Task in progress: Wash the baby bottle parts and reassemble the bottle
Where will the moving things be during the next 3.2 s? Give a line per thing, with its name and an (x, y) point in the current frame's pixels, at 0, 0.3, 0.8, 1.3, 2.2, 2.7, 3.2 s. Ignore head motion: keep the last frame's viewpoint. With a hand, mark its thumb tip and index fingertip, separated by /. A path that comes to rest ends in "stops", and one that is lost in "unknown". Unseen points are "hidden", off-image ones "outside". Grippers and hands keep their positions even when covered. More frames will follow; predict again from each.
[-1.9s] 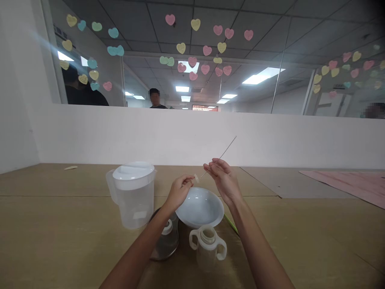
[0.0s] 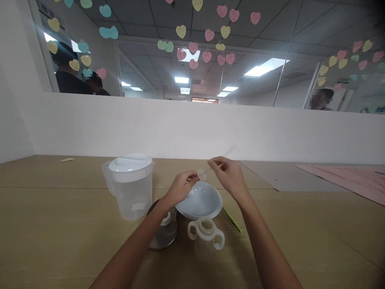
thin wire cleaning brush: (220, 159) (219, 171) hidden hidden (218, 167) (214, 164) (287, 158)
left hand: (199, 178)/(204, 177) (201, 181)/(206, 181) (206, 179)/(211, 185) (206, 175)/(212, 176) (205, 176)/(209, 175) (204, 175)/(209, 177) (200, 174)/(205, 173)
right hand: (210, 161)/(209, 165) (241, 148)/(236, 168) (208, 159)/(208, 175) (209, 160)/(207, 168) (226, 157)/(235, 172) (206, 162)/(210, 177) (308, 157)/(311, 173)

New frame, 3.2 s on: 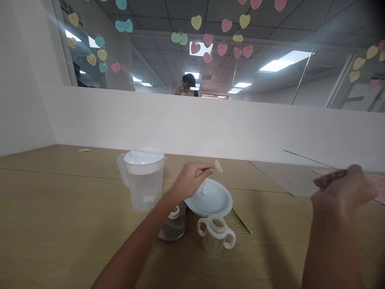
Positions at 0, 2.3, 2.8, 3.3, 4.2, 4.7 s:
white screw collar ring: (174, 213) (174, 212) (183, 189) (206, 177) (204, 180) (214, 182)
thin wire cleaning brush: (313, 161) (206, 201) stops
clear bottle straw with disc: (217, 166) (210, 199) (224, 164) (210, 193) (219, 211) (219, 220)
left hand: (214, 171)/(219, 170) (181, 206)/(183, 203) (179, 183)/(183, 186) (202, 164)/(203, 171) (205, 169)/(204, 175) (215, 177)/(223, 179)
right hand: (337, 160)/(340, 179) (218, 205)/(213, 206) (226, 168)/(223, 168) (217, 198)/(210, 201) (223, 204)/(211, 199) (211, 186)/(208, 159)

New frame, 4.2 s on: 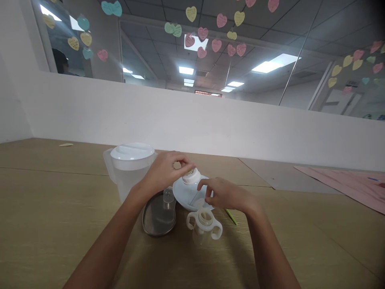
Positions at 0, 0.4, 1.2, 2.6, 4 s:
white screw collar ring: (191, 176) (202, 177) (212, 172) (213, 178) (226, 191)
clear bottle straw with disc: (206, 206) (206, 214) (206, 214) (206, 214) hidden
clear silicone nipple: (190, 171) (197, 170) (209, 168) (211, 174) (225, 182)
left hand: (194, 165)/(193, 171) (204, 173)/(211, 175) (206, 170)/(208, 169) (212, 173)/(210, 176) (208, 229)/(210, 216)
right hand: (211, 199)/(200, 194) (200, 182)/(198, 155) (207, 174)/(195, 159) (204, 172)/(199, 163) (217, 180)/(219, 188)

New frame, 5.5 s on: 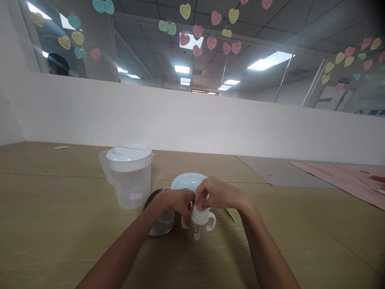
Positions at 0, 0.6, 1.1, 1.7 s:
left hand: (189, 228)/(195, 217) (190, 231)/(196, 214) (193, 235)/(199, 219) (168, 200)/(173, 195)
right hand: (205, 206)/(199, 208) (198, 213)/(199, 203) (199, 202)/(197, 202) (201, 208)/(198, 205)

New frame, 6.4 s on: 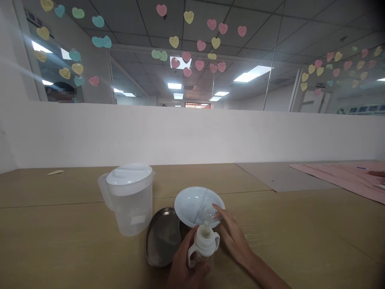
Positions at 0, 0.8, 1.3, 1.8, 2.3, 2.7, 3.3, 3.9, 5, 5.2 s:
white screw collar ring: (205, 237) (204, 238) (205, 239) (207, 236) (206, 232) (214, 191) (217, 178) (203, 194) (195, 207) (193, 214)
clear bottle straw with disc: hidden hidden hidden hidden hidden (208, 206) (204, 193) hidden hidden hidden
clear silicone nipple: (206, 229) (205, 229) (207, 228) (209, 227) (207, 222) (220, 183) (223, 174) (207, 189) (211, 200) (211, 209)
clear dome bottle cap: (211, 214) (204, 208) stops
left hand: (207, 263)/(200, 228) (207, 261)/(201, 229) (205, 264)/(201, 229) (205, 260)/(201, 230) (208, 260)/(204, 230) (200, 230)/(195, 206) (198, 199)/(201, 201) (212, 209)/(202, 185) (201, 213)/(197, 198) (197, 218)/(194, 203)
right hand: (221, 223)/(214, 207) (213, 221)/(207, 221) (196, 239)/(203, 233) (205, 236)/(198, 231) (213, 221)/(203, 221) (226, 182)/(223, 179) (226, 171)/(224, 170) (209, 187)/(208, 185) (210, 203)/(211, 200) (215, 219)/(212, 212)

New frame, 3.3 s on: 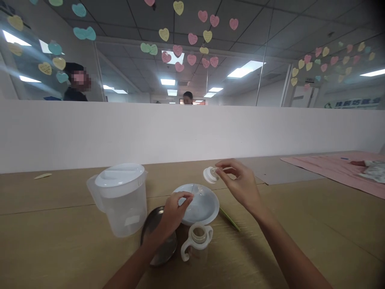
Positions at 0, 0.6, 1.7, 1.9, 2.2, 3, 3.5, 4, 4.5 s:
translucent pitcher with white lid: (123, 201) (123, 201) (123, 201) (123, 201) (123, 201) (123, 201) (125, 200) (138, 190) (151, 181)
white screw collar ring: (210, 175) (197, 191) (189, 205) (187, 211) (196, 215) stops
clear silicone nipple: (215, 172) (200, 187) (205, 197) (206, 206) (206, 210) stops
left hand: (191, 198)/(194, 198) (204, 206)/(195, 183) (195, 211)/(191, 196) (191, 216)/(188, 201) (187, 205)/(186, 192) (98, 176)/(103, 175) (112, 169)/(120, 170) unknown
right hand: (218, 169)/(216, 168) (200, 186)/(199, 184) (204, 200)/(205, 197) (209, 216)/(206, 209) (207, 202)/(209, 205) (235, 206)/(230, 204) (232, 205)/(228, 207) stops

